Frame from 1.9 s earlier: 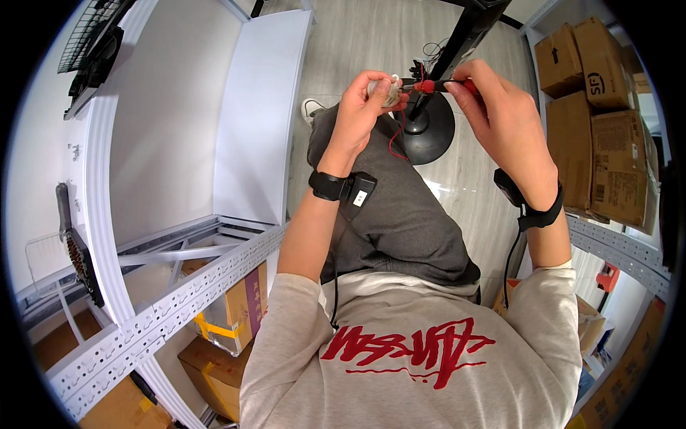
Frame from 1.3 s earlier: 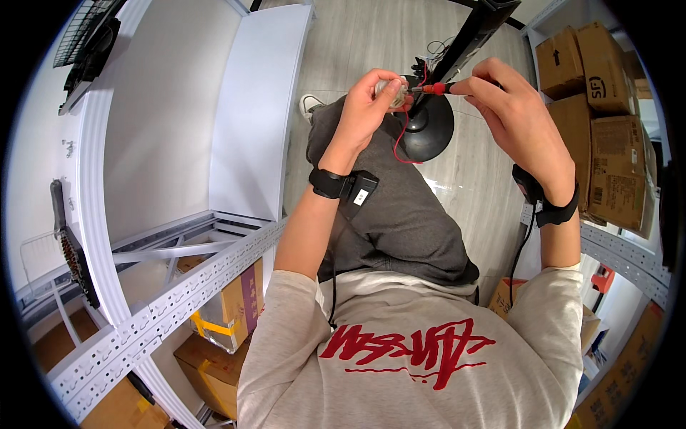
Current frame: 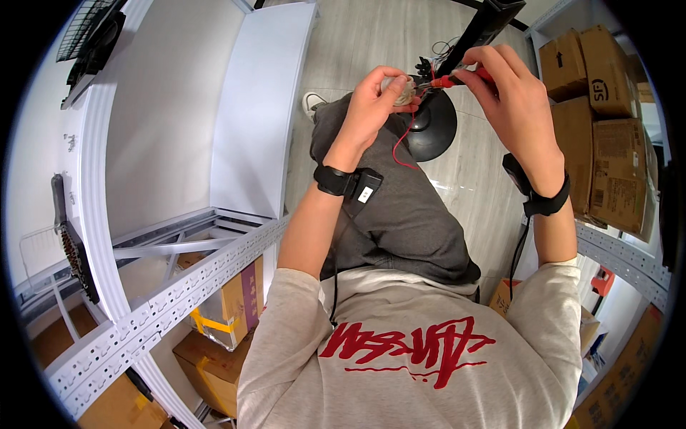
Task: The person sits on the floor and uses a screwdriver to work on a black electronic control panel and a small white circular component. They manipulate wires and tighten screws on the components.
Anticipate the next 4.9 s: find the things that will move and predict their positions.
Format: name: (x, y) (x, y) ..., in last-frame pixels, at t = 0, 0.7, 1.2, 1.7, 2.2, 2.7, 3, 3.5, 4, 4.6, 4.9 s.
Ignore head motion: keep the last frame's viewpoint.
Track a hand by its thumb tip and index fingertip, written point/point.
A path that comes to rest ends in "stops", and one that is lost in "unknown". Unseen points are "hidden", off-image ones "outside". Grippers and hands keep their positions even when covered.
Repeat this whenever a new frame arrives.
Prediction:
right hand: (470, 81)/(467, 61) (466, 74)/(465, 49) (469, 76)/(470, 50) (473, 76)/(473, 53) (475, 79)/(476, 56) (472, 76)/(468, 55) (476, 74)/(478, 55) (476, 76)/(479, 58) (467, 86)/(463, 69) (472, 73)/(468, 46) (467, 80)/(465, 50)

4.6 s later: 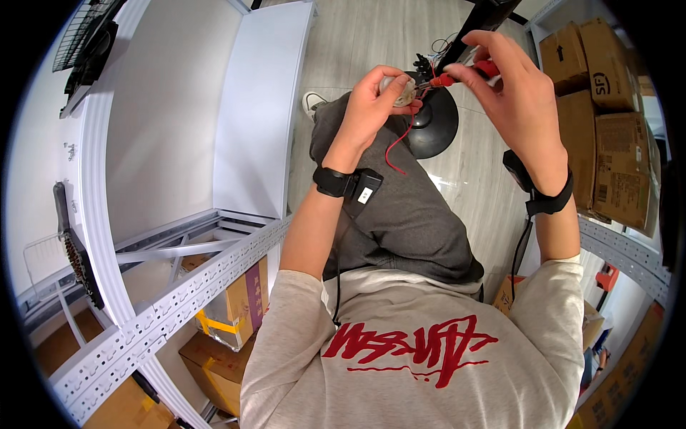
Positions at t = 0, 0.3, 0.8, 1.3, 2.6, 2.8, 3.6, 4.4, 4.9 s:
red and black screwdriver: (461, 75) (461, 75) (466, 76) (471, 79) (426, 91) (428, 91) (442, 82) (434, 90) (425, 92)
left hand: (403, 77)/(408, 78) (403, 76)/(408, 77) (403, 75)/(408, 75) (401, 74)/(406, 75) (404, 84)/(409, 77) (405, 82)/(409, 77) (403, 75)/(412, 79) (395, 74)/(405, 78) (384, 71)/(393, 72)
right hand: (471, 69)/(466, 41) (465, 76)/(463, 46) (477, 82)/(474, 53) (453, 74)/(459, 51) (420, 89)/(428, 86) (416, 89)/(427, 86) (414, 80)/(421, 77) (401, 100)/(409, 69) (394, 107)/(400, 71)

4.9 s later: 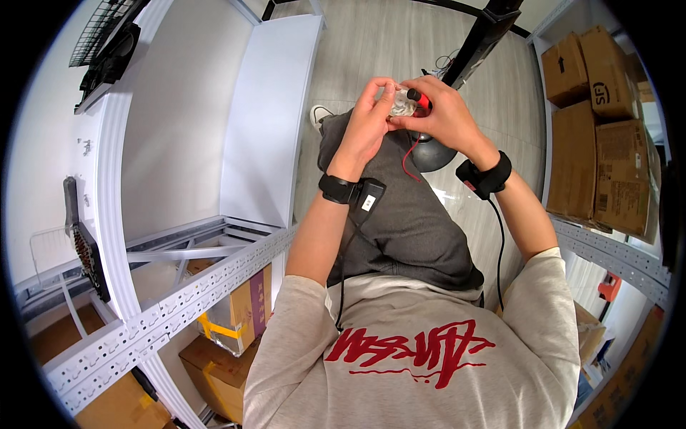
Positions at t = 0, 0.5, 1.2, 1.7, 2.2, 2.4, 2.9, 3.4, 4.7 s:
red and black screwdriver: (428, 106) (430, 107) (445, 98) (451, 92) (444, 105) (445, 105) (444, 102) (442, 103) (353, 52)
white round timer mechanism with red wire: (401, 104) (398, 101) (394, 102) (395, 103) (394, 104) (395, 104) (395, 106) (391, 105) (374, 95)
clear round plastic cover: (401, 101) (399, 98) (418, 83) (426, 74) (414, 83) (414, 86) (410, 92) (407, 93) (271, 70)
left hand: (389, 86)/(398, 87) (375, 79)/(387, 82) (375, 79)/(387, 83) (381, 79)/(394, 83) (386, 82)/(396, 84) (387, 82)/(396, 83) (393, 84)/(400, 83) (393, 86)/(402, 79) (349, 74)/(377, 68)
right hand: (398, 120)/(404, 86) (399, 120)/(405, 84) (411, 99)/(418, 69) (422, 80)/(419, 71) (418, 77)/(416, 94) (420, 81)/(417, 93) (410, 96)/(406, 83) (409, 101)/(403, 84) (299, 85)/(282, 49)

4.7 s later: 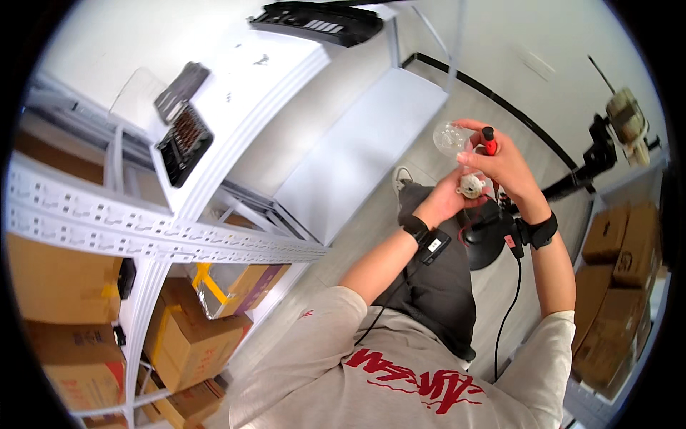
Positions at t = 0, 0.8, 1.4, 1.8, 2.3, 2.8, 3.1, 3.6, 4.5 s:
red and black screwdriver: (494, 160) (309, 88) (310, 88) (428, 117) (535, 219) (556, 247) (534, 260) (464, 278) (451, 303)
white round timer mechanism with red wire: (471, 187) hidden hidden (464, 180) (491, 198) (511, 201) (496, 189) stops
clear round plastic cover: (451, 139) (257, 90) (254, 88) stops
left hand: (464, 163)/(482, 169) (469, 167)/(489, 173) (472, 191)/(478, 173) (475, 185)/(479, 174) (489, 181)/(500, 185) (510, 186)/(519, 189) (493, 174)/(504, 177) stops
right hand: (458, 159)/(454, 127) (261, 102)/(272, 80) (259, 105)/(270, 74) (390, 119)/(389, 113) (521, 198)/(516, 203) (557, 236)/(552, 236) (554, 249)/(541, 255) (469, 278)/(473, 273) (459, 316)/(468, 303)

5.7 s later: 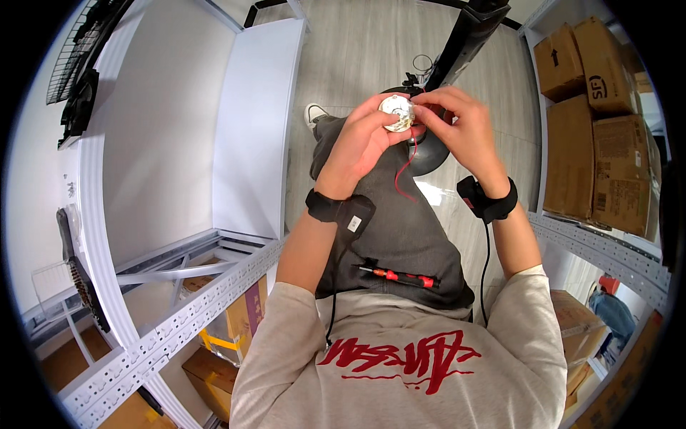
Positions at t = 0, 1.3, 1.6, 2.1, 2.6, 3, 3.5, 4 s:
right hand: (421, 111)/(420, 100) (420, 122)/(414, 100) (419, 124)/(412, 100) (422, 125)/(416, 101) (424, 126)/(419, 101) (424, 128)/(417, 102) (420, 128)/(417, 100) (415, 133)/(416, 95)

